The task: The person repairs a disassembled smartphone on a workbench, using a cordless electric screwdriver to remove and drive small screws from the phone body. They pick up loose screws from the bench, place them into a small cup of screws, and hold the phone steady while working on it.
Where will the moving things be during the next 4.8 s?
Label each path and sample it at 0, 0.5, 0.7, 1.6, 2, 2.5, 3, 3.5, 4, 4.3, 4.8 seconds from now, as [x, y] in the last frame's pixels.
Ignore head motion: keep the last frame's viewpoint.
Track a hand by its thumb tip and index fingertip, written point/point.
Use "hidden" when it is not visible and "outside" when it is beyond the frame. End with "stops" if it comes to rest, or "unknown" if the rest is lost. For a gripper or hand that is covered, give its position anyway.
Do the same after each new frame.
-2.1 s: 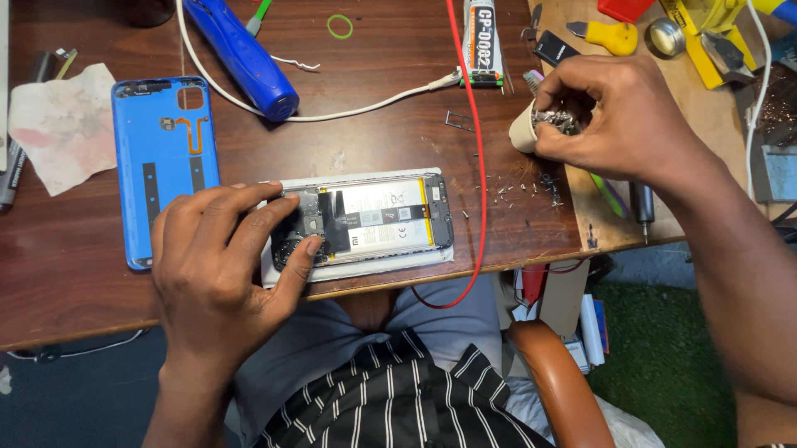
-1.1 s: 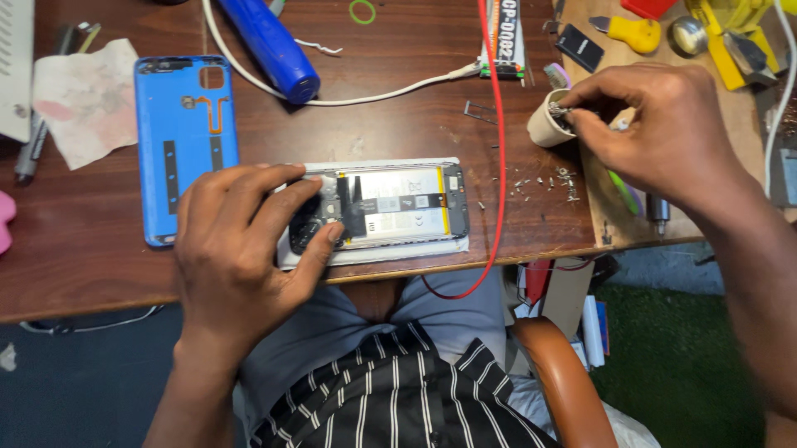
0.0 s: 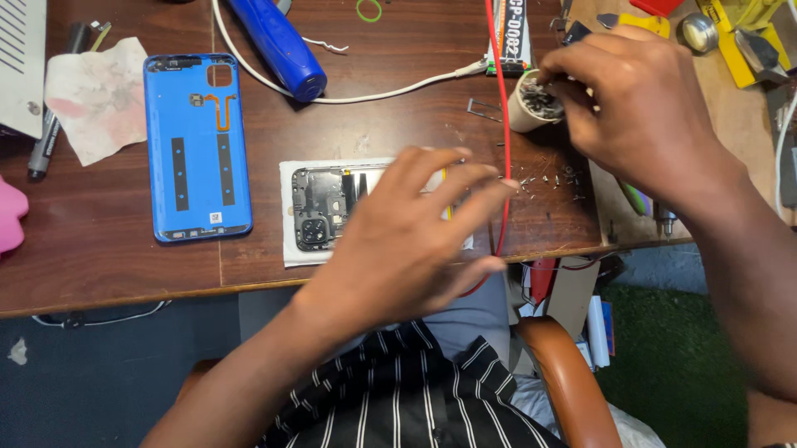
silver electric screwdriver: [665, 217] [665, 217] [665, 217] [665, 217] [665, 217] [665, 217] [665, 217] [665, 217] [665, 217] [665, 217] [677, 114]
opened smartphone body: [349, 207] [349, 207] [349, 207] [349, 207] [349, 207] [349, 207] [412, 181] [410, 186] [404, 188] [408, 192] [415, 193]
red cable: [507, 143] [456, 133] [446, 133] [431, 133] [460, 149] [479, 159] stops
pinch of small screws: [585, 89] [609, 84] [563, 143] [564, 144] [548, 158] [565, 169] [601, 150] stops
white rectangular pad: [305, 256] [305, 256] [305, 256] [305, 256] [305, 256] [305, 256] [421, 231] [425, 236] [422, 238] [430, 241] [443, 242]
left hand: [494, 268]/[502, 185] [508, 236]/[512, 159] [498, 231]/[497, 153] [457, 211]/[470, 169] [472, 220]/[488, 181] [387, 209]/[386, 174] [415, 213]/[392, 149] [421, 220]/[400, 152] [421, 225]/[399, 156] [427, 227]/[410, 157] [443, 223]/[422, 157]
right hand: [564, 85]/[556, 71] [607, 95]/[603, 85] [565, 146]/[563, 133] [550, 156]/[559, 142] [546, 164]/[547, 153] [564, 185]/[556, 156] [576, 184]/[579, 154] [582, 186]/[593, 146] [628, 180]/[637, 146] [675, 165]/[684, 154] [676, 152]/[690, 144]

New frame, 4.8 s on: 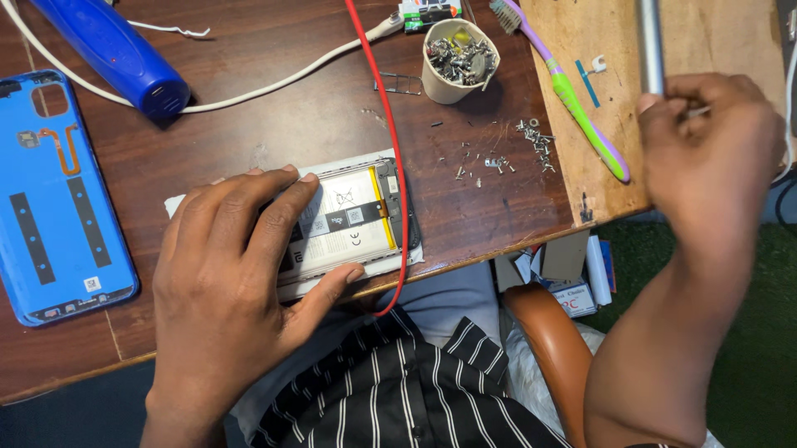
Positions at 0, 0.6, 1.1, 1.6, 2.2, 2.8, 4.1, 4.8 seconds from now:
silver electric screwdriver: [651, 56] [629, 75] [626, 92] [672, 102] [692, 96] [725, 113] [501, 249] outside
opened smartphone body: [314, 227] [311, 225] [310, 228] [256, 247] stops
white rectangular pad: [371, 269] [369, 268] [234, 324] stops
left hand: [351, 263]/[303, 185] [346, 264]/[302, 190] [342, 269]/[294, 195] [443, 186]/[451, 155] [470, 175]/[463, 156] [480, 167]/[482, 146] [410, 274]/[402, 256] [257, 444]/[235, 430]
right hand: [655, 103]/[674, 89] [544, 108]/[602, 65] [544, 117]/[606, 76] [597, 121]/[615, 87] [596, 114]/[641, 81] [595, 130]/[656, 94] [585, 210]/[554, 200] [382, 379]/[431, 329]

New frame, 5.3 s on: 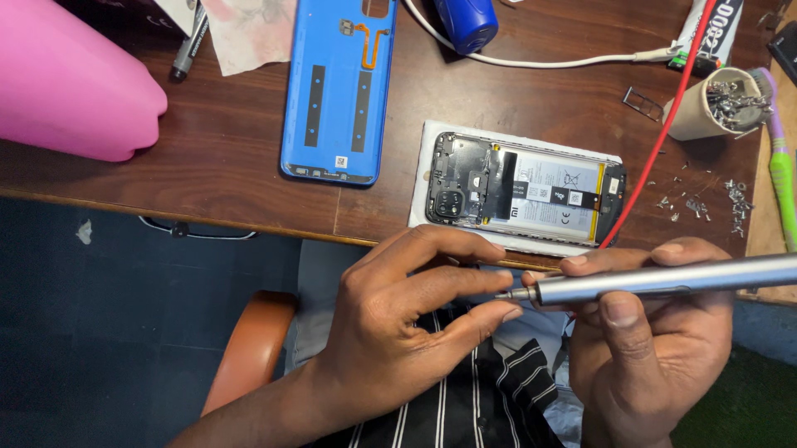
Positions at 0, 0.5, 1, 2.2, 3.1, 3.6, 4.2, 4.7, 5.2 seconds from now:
silver electric screwdriver: [666, 280] [654, 192] [636, 146] [617, 128] outside outside outside outside outside
red cable: [658, 149] [658, 149] [658, 149] [658, 149] [658, 149] [658, 149] [658, 149] [658, 149] [700, 108]
left hand: [509, 314]/[503, 274] [439, 236]/[419, 152] [432, 223]/[420, 212] [426, 225]/[418, 210] [434, 227]/[427, 215] [577, 269]/[572, 252] [746, 323]/[781, 303] [762, 225]/[790, 197] [693, 206]/[729, 172]
right hand: [619, 300]/[660, 265] [625, 201]/[684, 179] [569, 155]/[635, 131] [508, 162]/[555, 117] outside outside outside outside outside

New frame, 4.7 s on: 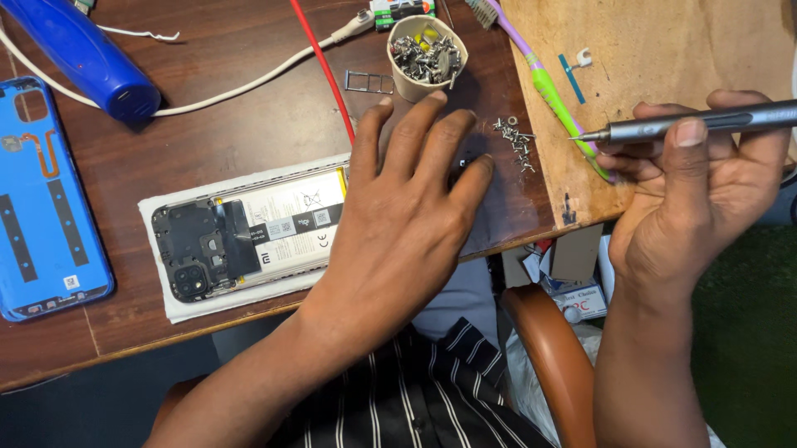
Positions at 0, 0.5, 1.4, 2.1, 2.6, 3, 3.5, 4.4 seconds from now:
silver electric screwdriver: [697, 123] [693, 125] [670, 126] [666, 127] [679, 130] [694, 131] [687, 133] [710, 132]
red cable: [347, 127] [303, 112] [293, 122] [285, 123] [325, 100] [339, 135] stops
left hand: [457, 194]/[471, 153] [388, 200]/[397, 154] [389, 203]/[387, 170] [386, 196]/[375, 167] [412, 192]/[418, 178] [403, 198]/[418, 176] [414, 192]/[415, 179] [413, 190]/[401, 180]
right hand: [681, 130]/[709, 116] [681, 131]/[707, 115] [672, 140]/[698, 117] [667, 140]/[696, 118] [674, 143]/[701, 124] [680, 142]/[704, 123] [677, 144]/[702, 126] [699, 152]/[723, 131]

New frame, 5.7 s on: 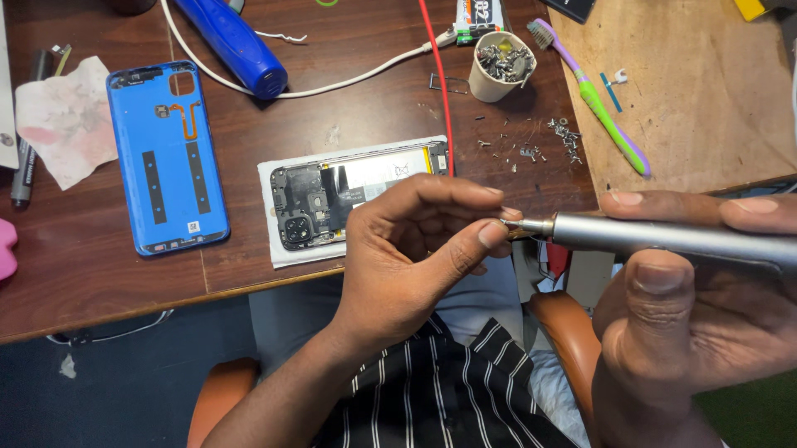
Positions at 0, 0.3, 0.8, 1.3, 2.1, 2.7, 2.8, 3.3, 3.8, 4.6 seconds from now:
silver electric screwdriver: [673, 240] [669, 243] [637, 213] [589, 190] [581, 189] [566, 189] [565, 187] [552, 178] [556, 175] [666, 155]
red cable: [448, 131] [448, 131] [448, 131] [448, 131] [386, 164] [384, 166] [384, 165] [380, 168] [378, 167] [387, 146]
left hand: [490, 232]/[488, 202] [493, 234]/[491, 199] [362, 213]/[319, 150] [428, 282]/[425, 227] [391, 234]/[370, 232] [388, 229]/[373, 223] [387, 230]/[378, 215] [383, 231]/[375, 213] [383, 229]/[374, 214] [398, 229]/[390, 211]
right hand: [698, 240]/[745, 219] [683, 240]/[734, 225] [616, 222]/[673, 207] [517, 203]/[559, 175] [500, 205]/[539, 174] [486, 208]/[520, 171] [484, 207]/[517, 171] [465, 207]/[483, 178] [466, 204]/[485, 181] [637, 161]/[679, 141]

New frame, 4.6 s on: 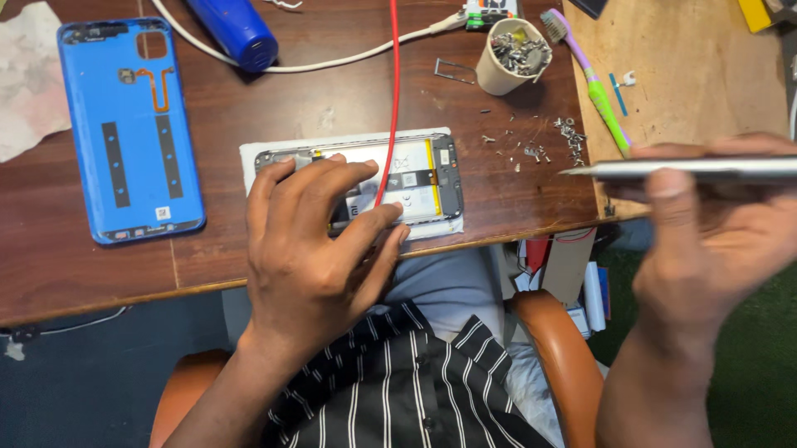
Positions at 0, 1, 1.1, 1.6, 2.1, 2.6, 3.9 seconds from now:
silver electric screwdriver: [691, 169] [712, 132] [711, 132] [720, 132] [727, 131] stops
red cable: [392, 137] [419, 55] [418, 77] [442, 98] [447, 90] [433, 109] [433, 109]
left hand: [400, 231]/[393, 211] [488, 146]/[488, 118] [485, 143]/[489, 121] [504, 171]/[532, 145] [515, 153]/[540, 126] [510, 139]/[519, 129] [557, 174]/[543, 131]
right hand: [660, 173]/[706, 155] [709, 137]/[724, 135] stops

